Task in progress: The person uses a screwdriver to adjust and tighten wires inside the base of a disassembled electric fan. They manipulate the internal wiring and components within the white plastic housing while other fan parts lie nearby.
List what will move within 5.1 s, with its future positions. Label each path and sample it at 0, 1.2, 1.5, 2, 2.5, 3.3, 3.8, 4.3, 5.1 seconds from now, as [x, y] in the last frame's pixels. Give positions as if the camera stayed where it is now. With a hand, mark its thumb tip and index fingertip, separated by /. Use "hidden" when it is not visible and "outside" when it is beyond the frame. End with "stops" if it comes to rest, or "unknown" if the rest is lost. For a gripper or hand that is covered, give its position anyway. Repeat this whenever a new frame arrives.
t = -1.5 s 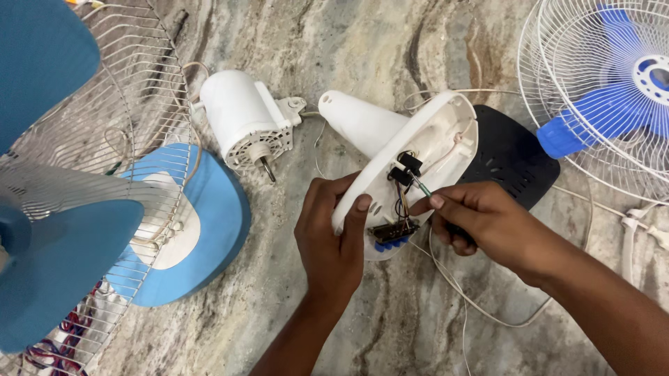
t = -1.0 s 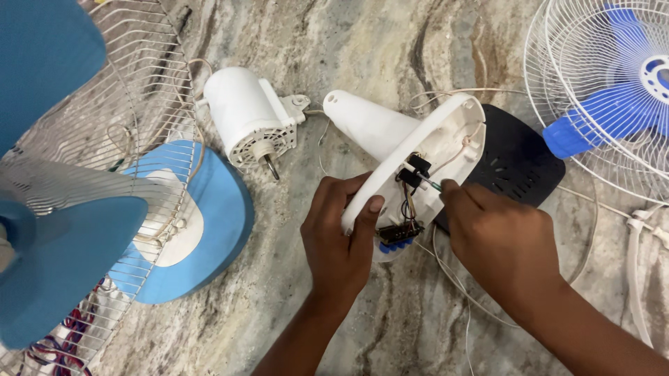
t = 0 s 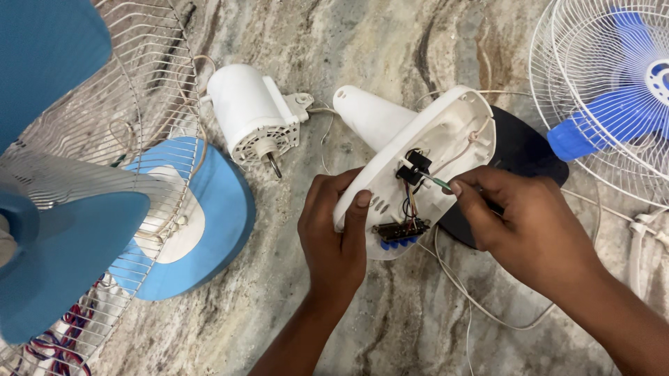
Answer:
green screwdriver: [447, 186] [460, 188] [437, 180] [442, 184] [442, 185] [462, 197] [457, 193] [444, 185] [440, 182]
left hand: [365, 188]/[364, 177] [364, 187]/[363, 176] [363, 187]/[362, 178] [363, 186]/[362, 177] [368, 189]/[366, 177] [366, 190]/[365, 177] [373, 192]/[370, 177] [370, 190]/[368, 175] [379, 190]/[372, 177]
right hand: [455, 197]/[457, 199] [451, 195]/[452, 177] [448, 195]/[451, 189] [452, 194]/[461, 207] [449, 200]/[452, 188] [451, 201]/[453, 190] [450, 199]/[457, 190] [450, 199]/[454, 202] [448, 196]/[456, 193]

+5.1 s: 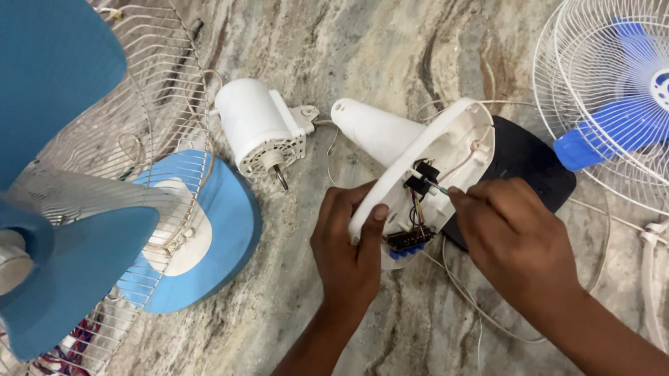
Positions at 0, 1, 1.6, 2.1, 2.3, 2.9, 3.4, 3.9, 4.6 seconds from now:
green screwdriver: [444, 191] [447, 199] [464, 200] [463, 200] [465, 201] [452, 194] [459, 199] [446, 191] [474, 196]
left hand: [383, 199]/[377, 185] [377, 202]/[375, 187] [353, 197]/[359, 189] [354, 198]/[359, 187] [356, 198]/[361, 189] [369, 200]/[368, 189] [366, 199]/[367, 189] [367, 200]/[366, 189] [360, 201]/[364, 191]
right hand: [452, 205]/[460, 201] [449, 209]/[452, 195] [462, 206]/[458, 193] [456, 204]/[453, 191] [462, 208]/[455, 196] [464, 214]/[456, 190] [448, 218]/[449, 190] [460, 209]/[450, 187] [462, 211]/[459, 187]

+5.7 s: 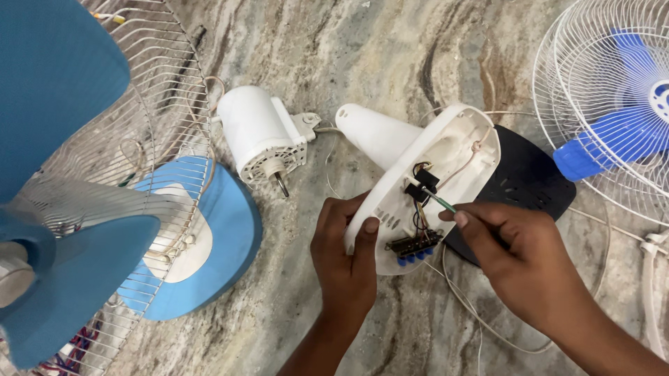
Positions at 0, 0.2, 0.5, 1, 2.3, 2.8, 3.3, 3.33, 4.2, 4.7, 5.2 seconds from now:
white plastic fan base housing: [421, 180] [420, 181] [431, 182] [424, 181] [423, 180] [423, 179] [424, 180] [424, 180] [422, 180] [429, 191] [437, 194]
green screwdriver: [452, 209] [449, 211] [469, 216] [481, 205] [461, 211] [448, 204] [456, 206] [456, 205] [479, 221] [496, 227] [487, 238]
left hand: [375, 214]/[371, 200] [369, 216]/[368, 204] [366, 212]/[370, 204] [356, 211]/[360, 204] [360, 212]/[364, 204] [369, 213]/[369, 201] [368, 211]/[368, 201] [368, 211]/[368, 201] [366, 215]/[367, 203] [404, 228]/[398, 211] [410, 234]/[402, 213]
right hand: [461, 222]/[445, 220] [460, 231]/[455, 213] [469, 233]/[469, 213] [478, 225]/[476, 207] [477, 225]/[467, 218] [476, 233]/[454, 209] [474, 223]/[468, 201] [475, 224]/[471, 202] [465, 237]/[491, 219] [444, 228]/[465, 198] [444, 226]/[454, 210]

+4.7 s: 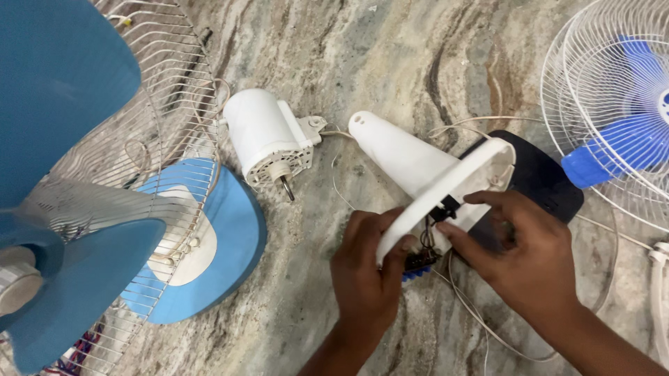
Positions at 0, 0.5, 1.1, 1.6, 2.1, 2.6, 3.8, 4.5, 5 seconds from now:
white plastic fan base housing: [437, 193] [445, 196] [444, 196] [429, 177] [427, 168] [428, 170] stops
green screwdriver: [504, 230] [495, 241] [491, 241] [478, 200] [474, 211] stops
left hand: [411, 230]/[405, 213] [417, 236]/[409, 215] [413, 237]/[405, 219] [358, 211]/[364, 205] [364, 215]/[370, 191] [366, 214]/[370, 189] [371, 212]/[377, 193] stops
right hand: [451, 230]/[472, 200] [451, 228]/[462, 212] [454, 237]/[461, 213] [482, 228]/[470, 191] [468, 224]/[463, 202] [479, 223]/[468, 196] [467, 220]/[459, 201] [470, 219]/[463, 195] [476, 221]/[474, 191]

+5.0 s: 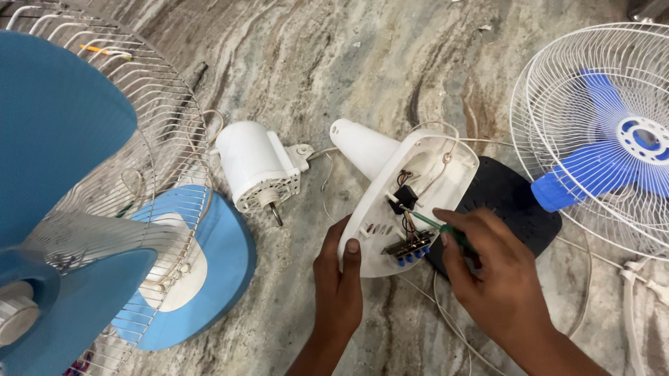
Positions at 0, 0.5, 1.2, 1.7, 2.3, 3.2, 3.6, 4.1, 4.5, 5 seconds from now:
white plastic fan base housing: [407, 194] [407, 194] [407, 197] [422, 201] [420, 206] [406, 200] stops
green screwdriver: [444, 229] [443, 226] [447, 227] [471, 231] [458, 244] [473, 219] [449, 233] [439, 234] [444, 235] [445, 228]
left hand: [352, 235]/[359, 217] [353, 237]/[361, 218] [353, 238]/[361, 218] [384, 260]/[382, 233] [388, 258]/[385, 231] [343, 244]/[351, 224] [329, 240]/[340, 220] [334, 243]/[344, 223] stops
right hand: [445, 242]/[442, 214] [445, 244]/[442, 222] [452, 237]/[451, 218] [432, 248]/[444, 217] [426, 239]/[435, 222] [488, 220]/[488, 209] [458, 252]/[455, 226] [448, 246]/[456, 227] [452, 250]/[460, 231] [455, 246]/[462, 226]

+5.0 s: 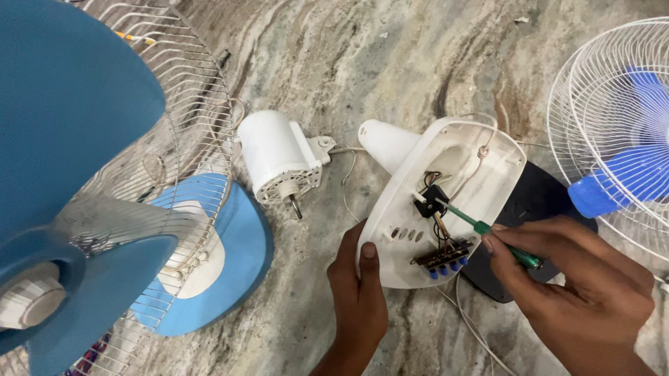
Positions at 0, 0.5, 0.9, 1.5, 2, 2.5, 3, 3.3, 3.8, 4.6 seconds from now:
green screwdriver: [485, 230] [481, 240] [467, 237] [460, 252] [492, 230] [478, 238] stops
right hand: [495, 249]/[504, 228] [487, 251]/[502, 234] [479, 264]/[481, 248] [488, 260]/[474, 242] [511, 250]/[503, 215] [495, 266]/[493, 235] [491, 270]/[486, 235] [495, 259]/[488, 229] [508, 256]/[504, 231] [502, 256]/[497, 231]

